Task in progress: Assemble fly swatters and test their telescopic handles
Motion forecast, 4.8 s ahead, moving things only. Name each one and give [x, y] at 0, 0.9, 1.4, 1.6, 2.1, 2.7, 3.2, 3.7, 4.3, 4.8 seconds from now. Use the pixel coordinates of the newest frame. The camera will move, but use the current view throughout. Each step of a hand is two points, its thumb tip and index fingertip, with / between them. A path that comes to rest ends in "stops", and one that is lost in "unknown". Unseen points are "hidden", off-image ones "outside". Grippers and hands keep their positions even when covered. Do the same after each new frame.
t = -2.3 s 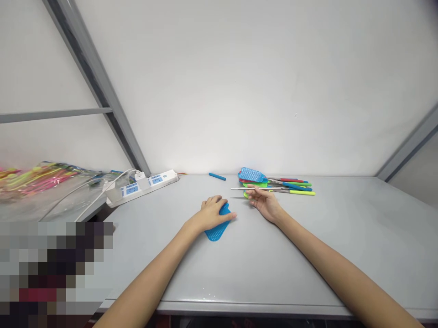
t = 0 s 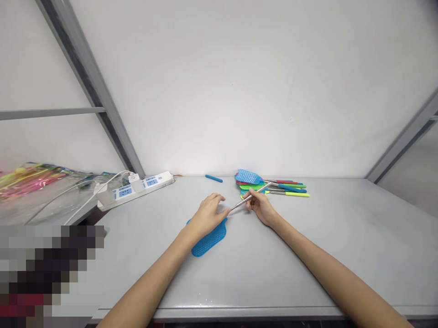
blue mesh swatter head: [207, 232] [209, 230] [213, 226] [214, 225] [213, 228] [213, 230] [214, 231] [223, 230] [234, 213] [232, 206]
telescopic metal rod: [249, 197] [250, 196] [251, 194] [252, 194] [252, 196] [250, 197] [251, 196] [253, 196] [269, 190] [268, 192]
left hand: [229, 209]/[228, 202] [228, 233]/[220, 211] [227, 213]/[223, 205] [224, 205]/[225, 205] [221, 204]/[223, 207] [221, 203]/[224, 208] [221, 203]/[224, 208] [224, 200]/[228, 201] [220, 200]/[221, 200] [221, 200]/[221, 201]
right hand: [252, 190]/[245, 198] [252, 190]/[245, 196] [254, 188]/[247, 194] [254, 188]/[248, 194] [255, 189]/[249, 195] [253, 189]/[245, 197] [252, 188]/[242, 200] [254, 186]/[247, 196] [270, 183]/[264, 189] [271, 184]/[265, 189]

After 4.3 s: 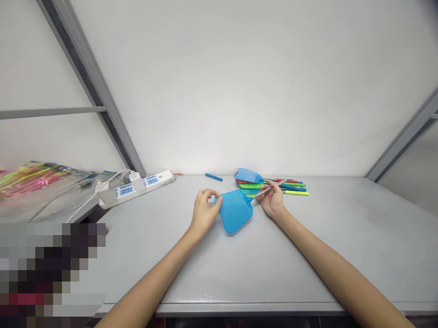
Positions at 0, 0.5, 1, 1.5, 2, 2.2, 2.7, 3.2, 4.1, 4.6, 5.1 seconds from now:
blue mesh swatter head: [234, 210] [232, 204] [232, 209] [234, 209] [231, 210] [232, 211] [228, 209] [229, 207] [235, 215] [232, 221] [231, 222]
telescopic metal rod: [269, 189] [267, 190] [268, 190] [267, 189] [265, 190] [265, 191] [264, 189] [266, 189] [272, 199] stops
left hand: [220, 197]/[220, 198] [221, 198]/[220, 199] [227, 201]/[232, 202] [236, 204]/[242, 202] [236, 206]/[240, 206] [236, 206]/[240, 202] [233, 205]/[233, 201] [235, 205]/[235, 200] [242, 212]/[242, 207] [240, 216]/[242, 214] [239, 217]/[241, 215]
right hand: [269, 181]/[264, 187] [271, 182]/[265, 187] [270, 182]/[263, 187] [269, 181]/[262, 188] [267, 182]/[260, 188] [266, 182]/[260, 188] [263, 182]/[258, 188] [265, 182]/[259, 186] [287, 189]/[288, 185] [283, 187]/[288, 189] [278, 187]/[285, 192]

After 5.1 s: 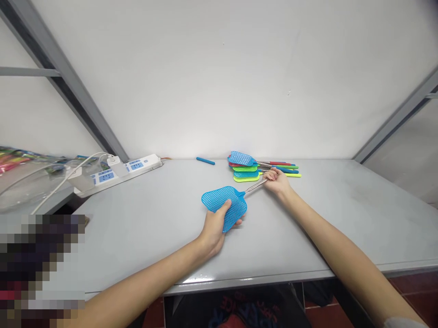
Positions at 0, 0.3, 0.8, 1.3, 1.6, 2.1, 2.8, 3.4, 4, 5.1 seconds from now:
blue mesh swatter head: [224, 206] [225, 207] [225, 206] [224, 209] [222, 208] [221, 207] [226, 188] [218, 192] [218, 198] [216, 202]
telescopic metal rod: [263, 183] [263, 183] [263, 181] [262, 184] [260, 185] [260, 185] [263, 179] [259, 184] [258, 189] [256, 191]
left hand: [233, 200]/[234, 198] [233, 200]/[235, 199] [234, 199]/[234, 197] [233, 203]/[232, 201] [233, 202]/[231, 200] [231, 203]/[229, 200] [235, 195]/[235, 188] [225, 187]/[223, 188] [225, 191]/[223, 188] [224, 194]/[224, 192]
right hand: [271, 169]/[278, 174] [271, 169]/[278, 174] [274, 164]/[278, 171] [274, 163]/[278, 171] [273, 166]/[277, 176] [273, 167]/[277, 176] [276, 169]/[279, 170] [273, 174]/[278, 180] [277, 179]/[278, 187] [278, 180]/[278, 188]

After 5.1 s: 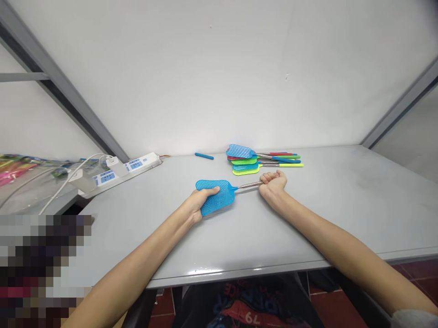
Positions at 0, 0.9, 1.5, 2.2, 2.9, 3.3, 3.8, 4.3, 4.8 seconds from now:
blue mesh swatter head: [216, 197] [216, 190] [228, 207] [276, 214] [330, 176] [300, 156] [294, 165] [292, 161] [289, 156]
telescopic metal rod: [256, 184] [257, 179] [260, 179] [265, 163] [270, 156] [251, 164] [254, 166] [253, 169] [253, 169]
blue handle grip: [204, 156] [204, 156] [204, 156] [202, 155] [217, 189] [220, 191] [221, 186] [219, 184] [218, 181]
left hand: [223, 188]/[223, 186] [218, 178]/[219, 177] [221, 164]/[218, 162] [208, 159]/[211, 159] [224, 177]/[226, 182] [228, 180]/[230, 182] [222, 174]/[224, 176] [218, 173]/[219, 168] [214, 172]/[211, 170]
right hand: [278, 171]/[278, 179] [256, 172]/[260, 173] [258, 170]/[261, 171] [265, 155]/[265, 148] [261, 154]/[260, 145] [248, 164]/[240, 165] [255, 164]/[249, 166] [253, 165]/[248, 169] [252, 166]/[246, 170]

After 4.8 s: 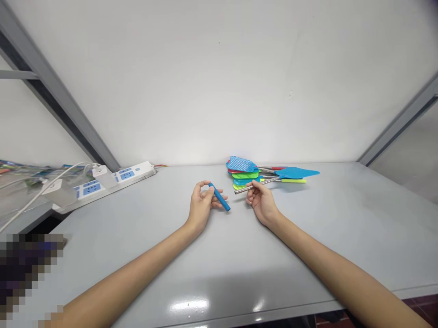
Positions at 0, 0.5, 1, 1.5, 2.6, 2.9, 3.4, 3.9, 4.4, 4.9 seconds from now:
blue mesh swatter head: [296, 173] [291, 164] [302, 170] [297, 170] [297, 161] [293, 155] [285, 160] [281, 161] stops
blue handle grip: [220, 198] [220, 191] [221, 190] [224, 191] [230, 202] stops
left hand: [215, 187]/[211, 184] [212, 186]/[205, 187] [212, 186]/[206, 187] [214, 187]/[208, 188] [231, 198]/[235, 197] [234, 200]/[238, 199] [236, 202]/[238, 207] [234, 202]/[235, 207] stops
right hand: [255, 181]/[249, 185] [253, 183]/[248, 189] [256, 182]/[251, 187] [260, 178]/[253, 184] [254, 181]/[248, 188] [245, 185]/[239, 192] [241, 188]/[233, 193] [255, 179]/[245, 181] [274, 171]/[271, 178] [272, 170]/[270, 177]

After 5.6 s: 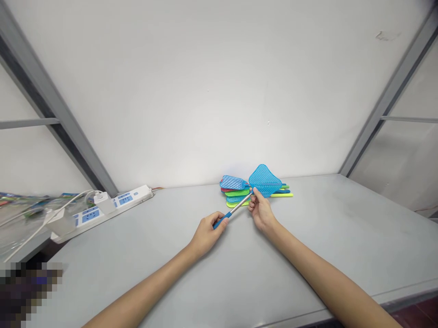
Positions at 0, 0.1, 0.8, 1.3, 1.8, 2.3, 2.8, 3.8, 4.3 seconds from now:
blue mesh swatter head: [264, 180] [264, 180] [277, 186] [276, 209] [269, 211] [263, 213] [263, 215] [265, 215] [269, 196]
telescopic metal rod: [241, 203] [241, 203] [247, 208] [239, 217] [232, 216] [229, 216] [229, 226] [230, 222] [232, 211]
blue handle grip: [220, 221] [221, 221] [224, 225] [212, 225] [204, 221] [203, 219] [203, 230] [204, 228] [207, 222]
left hand: [228, 220]/[228, 225] [227, 220]/[228, 225] [231, 223]/[233, 228] [220, 224]/[221, 231] [216, 221]/[208, 227] [216, 221]/[206, 224] [215, 225]/[206, 240] [219, 229]/[210, 234] [218, 220]/[212, 228]
right hand: [255, 189]/[253, 191] [255, 189]/[253, 191] [286, 176]/[278, 176] [271, 201]/[264, 196] [263, 204]/[256, 199] [259, 207]/[255, 202] [258, 210]/[254, 205] [259, 208]/[256, 204] [274, 185]/[261, 186]

